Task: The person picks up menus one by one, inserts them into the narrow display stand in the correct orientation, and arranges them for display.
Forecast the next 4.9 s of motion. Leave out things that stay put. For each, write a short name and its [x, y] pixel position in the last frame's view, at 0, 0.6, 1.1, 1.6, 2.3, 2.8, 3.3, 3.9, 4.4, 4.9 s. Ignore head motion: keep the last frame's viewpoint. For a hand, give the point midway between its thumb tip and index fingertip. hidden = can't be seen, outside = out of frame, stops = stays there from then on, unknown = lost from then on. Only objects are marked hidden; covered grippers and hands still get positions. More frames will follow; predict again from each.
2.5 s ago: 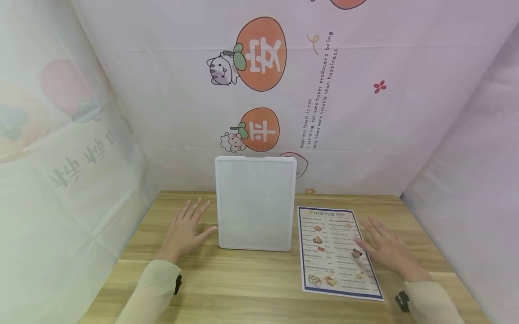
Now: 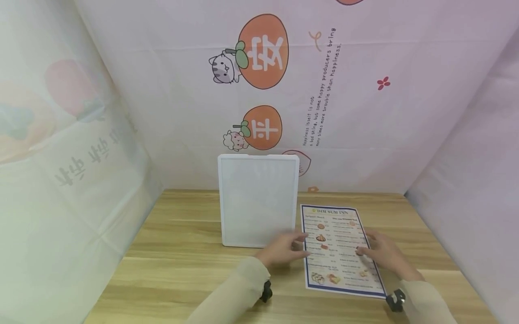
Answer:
blue-bordered dim sum menu sheet: [338, 247] [338, 247] [338, 247] [339, 246] [339, 246] [338, 247] [341, 249] [347, 238] [353, 231] [348, 215]
left hand: [315, 245] [322, 247] [323, 243] [324, 239] [326, 238] [326, 239] [326, 241] [327, 235] [327, 228] [323, 213]
right hand: [366, 240] [371, 244] [370, 248] [369, 248] [368, 247] [367, 248] [365, 245] [378, 232] [384, 229] [384, 221]

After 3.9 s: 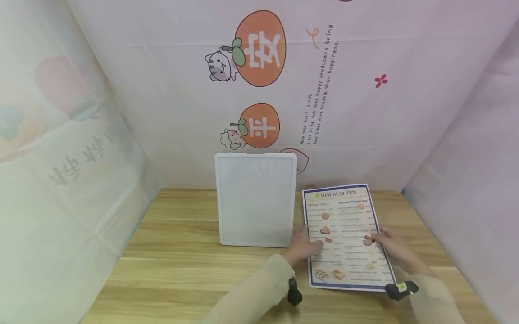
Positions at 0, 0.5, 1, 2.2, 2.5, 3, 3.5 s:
blue-bordered dim sum menu sheet: [345, 236] [351, 229] [345, 214] [315, 169] [305, 159] [306, 157] [307, 154]
left hand: [326, 234] [325, 227] [321, 212] [285, 174] [275, 165] [273, 163] [273, 160]
right hand: [376, 230] [382, 227] [382, 219] [354, 182] [346, 172] stops

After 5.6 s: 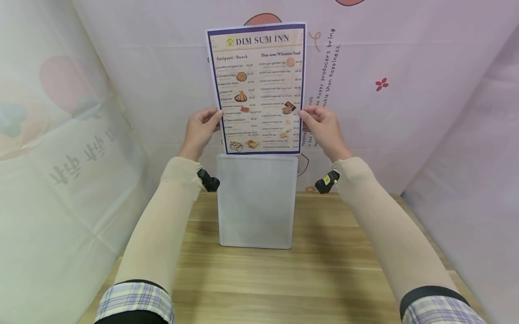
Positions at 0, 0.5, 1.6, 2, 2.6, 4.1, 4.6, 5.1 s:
blue-bordered dim sum menu sheet: [259, 95] [260, 95] [260, 99] [260, 101] [260, 102] [261, 117] stops
left hand: [228, 111] [227, 111] [228, 112] [228, 113] [228, 114] [229, 127] [229, 124] [227, 106]
right hand: [304, 112] [304, 112] [305, 113] [306, 114] [306, 114] [307, 125] [307, 123] [307, 116]

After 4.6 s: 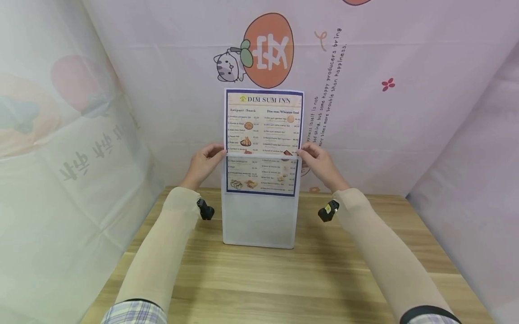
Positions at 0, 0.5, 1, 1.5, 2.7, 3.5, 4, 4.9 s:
blue-bordered dim sum menu sheet: [262, 145] [262, 145] [262, 145] [262, 148] [260, 162] [261, 167] stops
left hand: [231, 149] [231, 132] [231, 128] [231, 131] [232, 145] [232, 151] [231, 147] [231, 134]
right hand: [302, 151] [302, 145] [305, 132] [305, 135] [303, 148] [303, 153] [303, 151] [304, 135]

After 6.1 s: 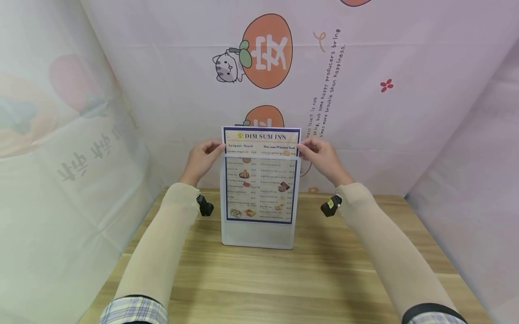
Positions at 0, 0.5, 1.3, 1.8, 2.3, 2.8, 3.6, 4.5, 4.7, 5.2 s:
blue-bordered dim sum menu sheet: [260, 177] [260, 182] [260, 183] [260, 183] [260, 183] [261, 187] [260, 192] stops

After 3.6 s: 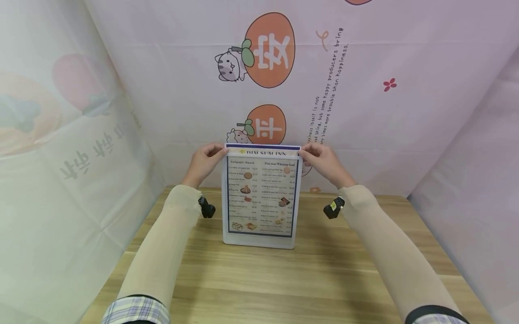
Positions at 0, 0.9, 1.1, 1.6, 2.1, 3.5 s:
left hand: [233, 149] [234, 147] [236, 144] [236, 139] [236, 140] [236, 147]
right hand: [304, 152] [301, 151] [299, 146] [298, 142] [297, 143] [296, 150]

